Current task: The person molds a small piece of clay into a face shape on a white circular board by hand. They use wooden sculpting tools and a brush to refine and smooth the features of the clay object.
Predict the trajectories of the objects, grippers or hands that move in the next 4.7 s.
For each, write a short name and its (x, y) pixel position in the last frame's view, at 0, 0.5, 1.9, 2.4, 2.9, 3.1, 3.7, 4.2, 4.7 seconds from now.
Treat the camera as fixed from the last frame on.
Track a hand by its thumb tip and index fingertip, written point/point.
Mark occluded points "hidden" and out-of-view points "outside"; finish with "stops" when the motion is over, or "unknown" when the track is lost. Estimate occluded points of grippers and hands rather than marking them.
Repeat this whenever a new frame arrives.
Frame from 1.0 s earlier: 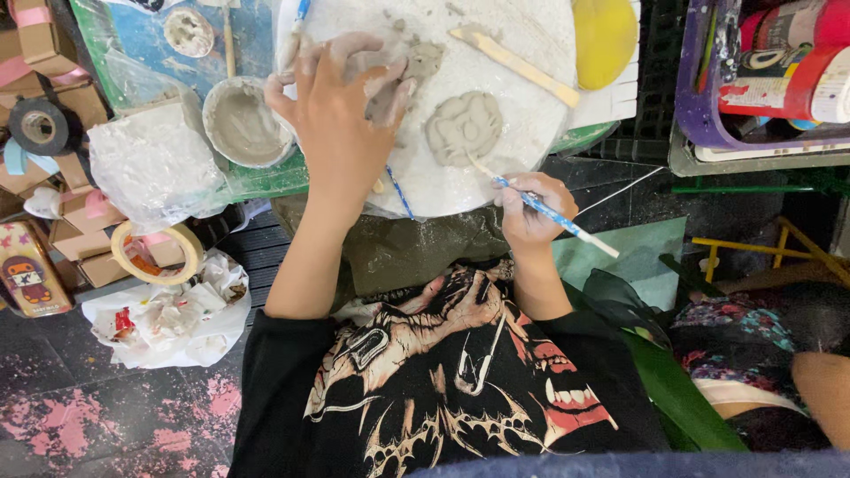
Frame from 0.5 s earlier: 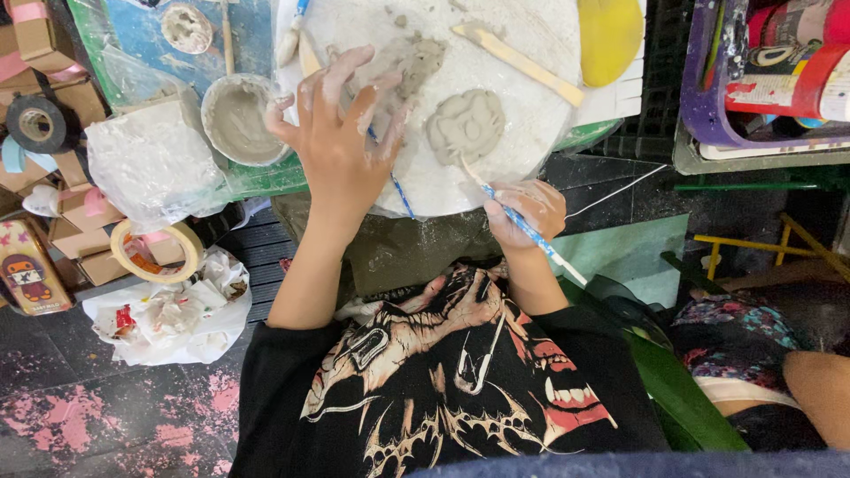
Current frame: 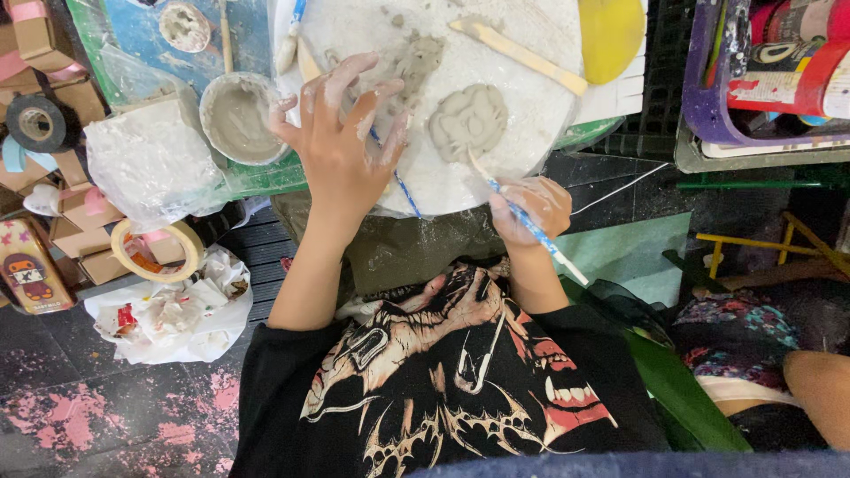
blue and white handled thin brush: (527, 220) (516, 226) (552, 203) (556, 198) (553, 196) (558, 196) (543, 200) (548, 197) (564, 177)
right hand: (489, 188)/(509, 189) (483, 196)/(502, 195) (512, 180)/(519, 174) (512, 174)/(518, 168) (510, 174)/(518, 169) (512, 173)/(518, 168) (500, 178)/(510, 171) (502, 173)/(512, 168) (521, 165)/(524, 155)

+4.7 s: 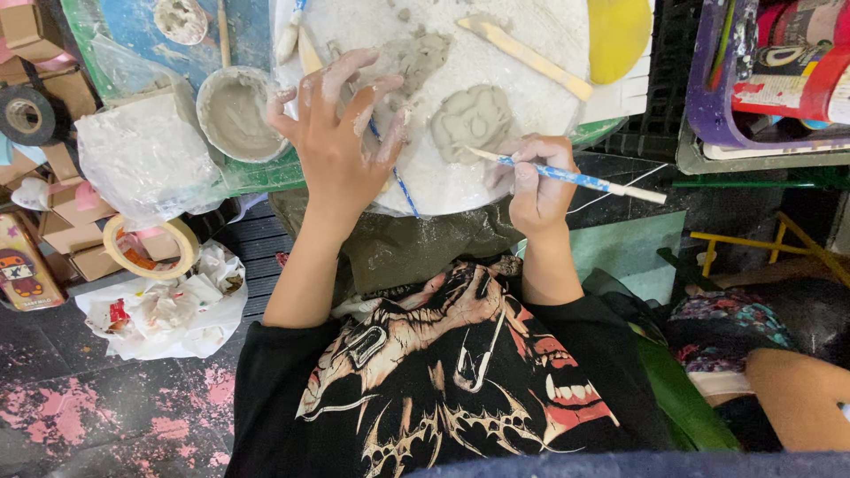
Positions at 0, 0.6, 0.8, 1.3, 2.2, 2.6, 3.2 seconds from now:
blue and white handled thin brush: (566, 175) (560, 169) (568, 174) (565, 197) (562, 211) (557, 215) (561, 195)
left hand: (402, 114)/(395, 86) (400, 112)/(394, 86) (402, 111)/(392, 86) (401, 113)/(394, 88) (402, 114)/(395, 88) (405, 132)/(397, 114) (416, 136)/(409, 112)
right hand: (522, 162)/(526, 153) (520, 155)/(523, 150) (523, 160)/(528, 154) (524, 177)/(531, 168) (524, 192)/(533, 180) (521, 192)/(531, 182) (533, 177)/(546, 170)

